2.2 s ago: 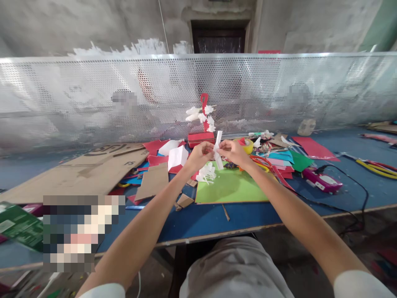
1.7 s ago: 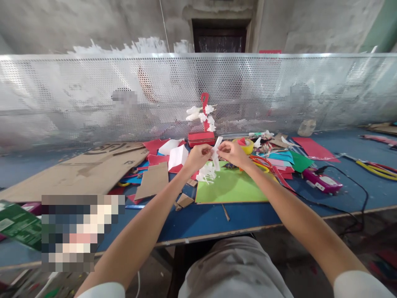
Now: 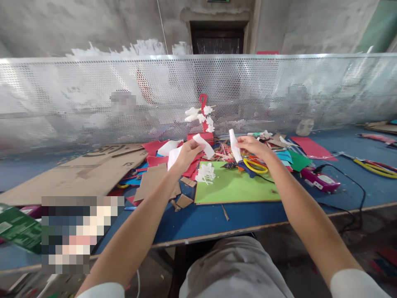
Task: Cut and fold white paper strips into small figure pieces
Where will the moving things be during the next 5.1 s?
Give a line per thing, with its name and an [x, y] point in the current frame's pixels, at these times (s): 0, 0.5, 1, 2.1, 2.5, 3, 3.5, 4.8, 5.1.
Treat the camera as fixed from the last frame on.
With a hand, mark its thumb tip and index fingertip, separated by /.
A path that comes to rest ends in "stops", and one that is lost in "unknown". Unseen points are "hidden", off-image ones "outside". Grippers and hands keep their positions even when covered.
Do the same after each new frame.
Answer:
white paper strip: [235, 146] [237, 167] [239, 169] [242, 173] [242, 173] [240, 172] [239, 170] [242, 173] [242, 173]
white paper strip: [204, 146] [211, 149] [212, 150] [218, 155] [220, 156] [215, 156] [216, 157] [215, 155] [211, 153]
left hand: [205, 146]/[205, 145] [212, 149]/[212, 148] [211, 150]/[209, 148] [215, 155]/[213, 158] [216, 158]/[213, 160] [213, 160]/[214, 161] [214, 160]/[215, 158] [215, 155]/[215, 153] [210, 152]/[209, 148]
right hand: [235, 146]/[235, 147] [225, 150]/[224, 146] [217, 154]/[218, 154] [216, 163]/[213, 151] [218, 158]/[214, 158] [216, 157]/[216, 157] [218, 151]/[218, 153] [216, 158]/[212, 155] [214, 153]/[211, 153]

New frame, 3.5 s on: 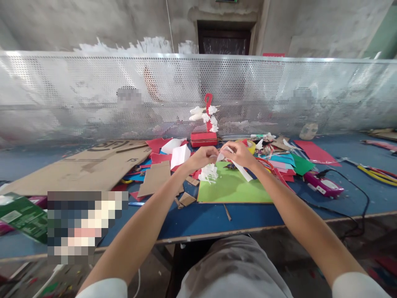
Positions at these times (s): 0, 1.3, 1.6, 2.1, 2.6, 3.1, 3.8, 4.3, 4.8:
left hand: [218, 160]/[219, 158] [219, 155]/[219, 153] [215, 151]/[213, 147] [211, 151]/[216, 147] [216, 151]/[216, 149] [215, 149]/[215, 149] [213, 152]/[214, 152] [214, 156]/[215, 156] [218, 157]/[215, 159]
right hand: [222, 151]/[222, 153] [220, 158]/[216, 155] [219, 153]/[216, 153] [219, 154]/[218, 155] [221, 153]/[220, 150] [221, 154]/[221, 150] [221, 155]/[220, 152] [221, 157]/[220, 158] [217, 163]/[215, 158]

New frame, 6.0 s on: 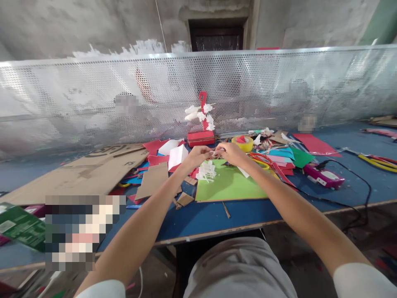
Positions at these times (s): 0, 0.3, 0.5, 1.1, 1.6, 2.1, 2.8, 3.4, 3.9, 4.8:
right hand: [216, 152]/[215, 153] [215, 151]/[216, 153] [215, 151]/[216, 151] [216, 146]/[222, 156] [216, 150]/[216, 150] [216, 150]/[217, 151] [215, 151]/[215, 150] [215, 150]/[219, 157] [216, 151]/[216, 153] [216, 147]/[222, 158]

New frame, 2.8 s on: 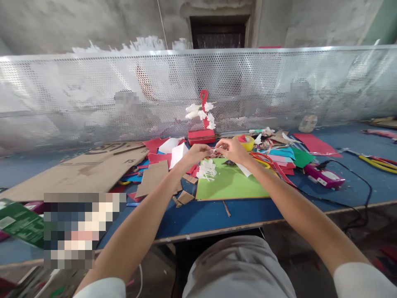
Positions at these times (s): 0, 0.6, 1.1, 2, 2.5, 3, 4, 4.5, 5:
white paper strip: [244, 170] [244, 171] [245, 172] [244, 171] [244, 170] [244, 170] [245, 171] [240, 165] [230, 158]
left hand: [214, 153]/[213, 155] [215, 155]/[213, 156] [215, 154]/[214, 155] [213, 154]/[213, 155] [212, 155]/[211, 155] [212, 153]/[210, 156] [211, 156]/[211, 157] [205, 162]/[207, 163] [211, 154]/[212, 153]
right hand: [216, 150]/[216, 149] [216, 149]/[219, 156] [217, 150]/[217, 152] [216, 146]/[223, 157] [216, 153]/[216, 153] [218, 151]/[215, 152] [217, 152]/[219, 157] [229, 158]/[231, 152] [226, 150]/[224, 146]

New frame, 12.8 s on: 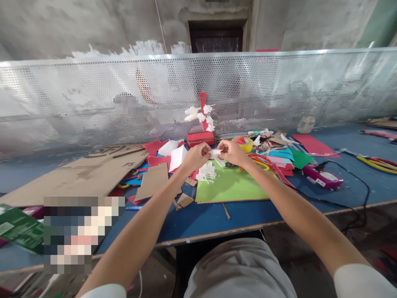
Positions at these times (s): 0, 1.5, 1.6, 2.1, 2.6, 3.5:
white paper strip: [215, 154] [231, 140] [230, 144] [237, 181] stops
white paper strip: hidden [202, 147] [200, 151] [204, 147] [214, 153] [216, 155]
left hand: [208, 155]/[210, 153] [200, 143]/[198, 145] [201, 144]/[199, 146] [203, 144]/[201, 145] [213, 150]/[209, 150] [213, 155]/[214, 156]
right hand: [219, 155]/[219, 152] [230, 136]/[231, 137] [228, 141]/[229, 141] [231, 177]/[230, 176] [218, 154]/[217, 151] [220, 155]/[219, 154]

